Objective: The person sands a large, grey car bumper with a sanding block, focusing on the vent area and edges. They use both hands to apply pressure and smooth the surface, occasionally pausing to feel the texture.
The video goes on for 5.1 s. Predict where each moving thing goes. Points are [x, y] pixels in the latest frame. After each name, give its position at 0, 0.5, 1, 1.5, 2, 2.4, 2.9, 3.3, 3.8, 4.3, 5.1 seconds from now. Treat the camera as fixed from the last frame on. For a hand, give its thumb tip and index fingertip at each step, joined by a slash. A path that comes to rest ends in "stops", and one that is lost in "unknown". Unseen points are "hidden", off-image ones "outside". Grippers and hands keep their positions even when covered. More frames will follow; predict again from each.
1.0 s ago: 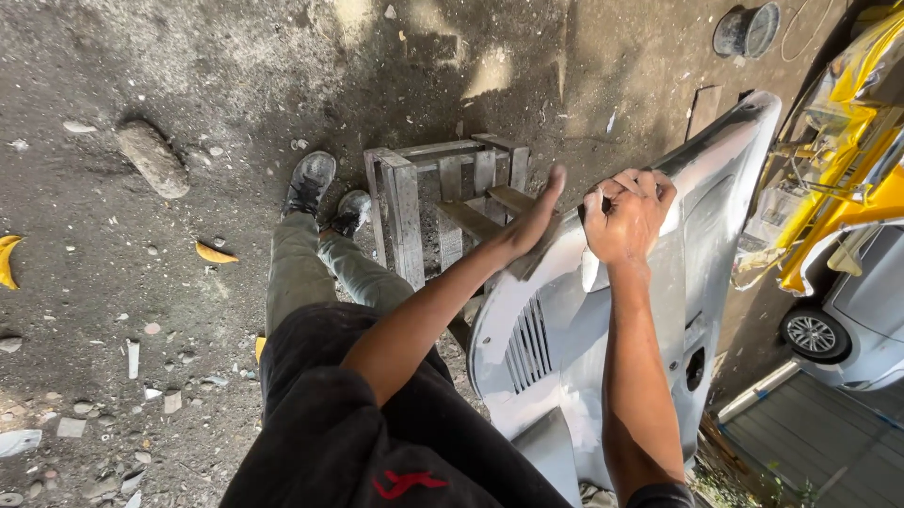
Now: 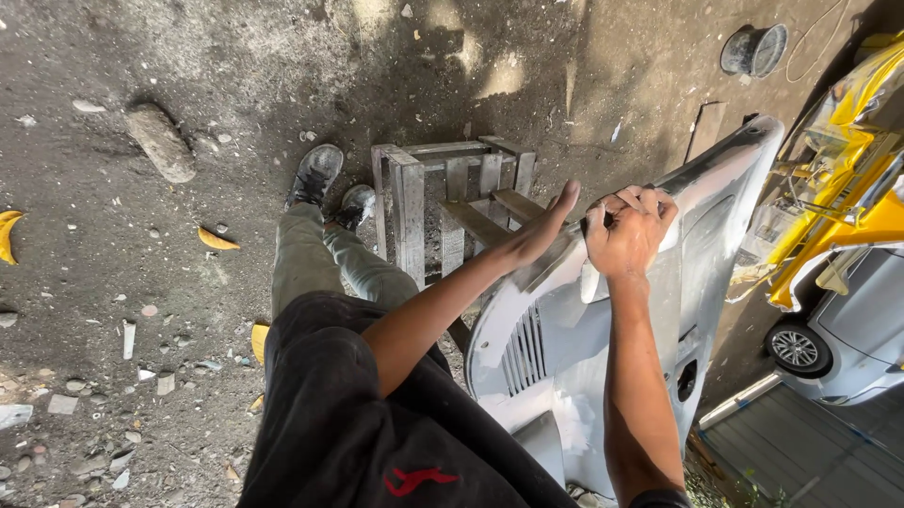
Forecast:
large grey car body panel: [621, 322] [619, 323] [618, 327] [627, 326] [630, 339] [625, 345] [626, 354] [630, 348] [630, 352] [617, 360] [642, 361]
grey sandpaper sheet: [544, 261] [489, 239] [532, 267] [515, 302] [480, 260] [477, 279] [456, 301] [475, 286] [471, 290] [491, 278] [514, 320]
left hand: [569, 197]/[574, 182] [493, 177]/[514, 188] [553, 200]/[554, 192] [545, 244]/[533, 207] [536, 239]/[537, 238] [529, 261]/[528, 259] [503, 279]/[506, 277] [522, 263]/[522, 261] [511, 259]/[514, 262] [543, 259]/[536, 254] [550, 254]/[540, 251]
right hand: [599, 213]/[604, 210] [602, 214]/[605, 220] [596, 214]/[603, 219] [602, 210]/[610, 208] [608, 215]/[618, 215] [611, 210]/[624, 204] [615, 211]/[625, 207] [624, 205]/[632, 202] [626, 208]/[638, 205] [616, 217]/[628, 216] [616, 220]/[634, 217]

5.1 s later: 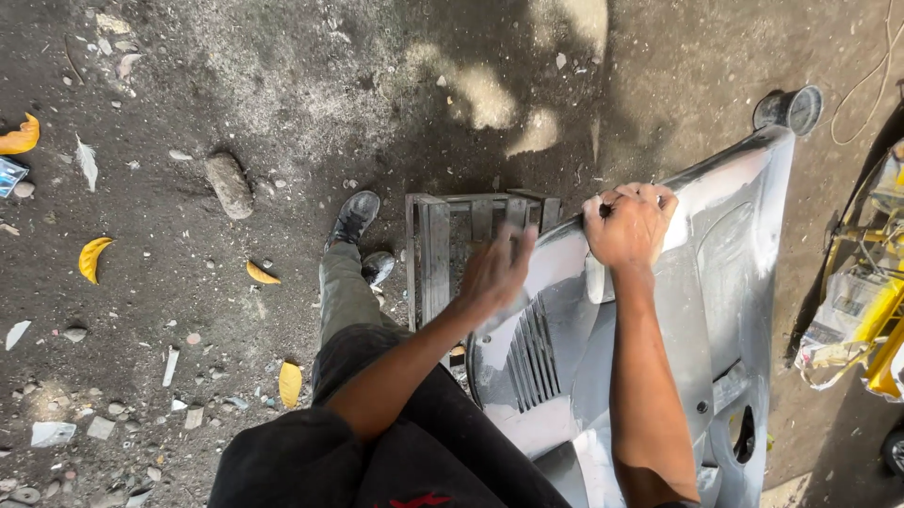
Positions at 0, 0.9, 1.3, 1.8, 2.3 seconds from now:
grey sandpaper sheet: [504, 306] [519, 212] [485, 314] [527, 247] [446, 349]
left hand: [531, 235]/[522, 239] [536, 140]/[533, 175] [503, 237]/[496, 236] [543, 173]/[516, 167] [490, 312]/[486, 313]
right hand: [590, 199]/[606, 195] [590, 203]/[600, 204] [577, 210]/[592, 210] [555, 226]/[565, 233] [552, 235]/[561, 237]

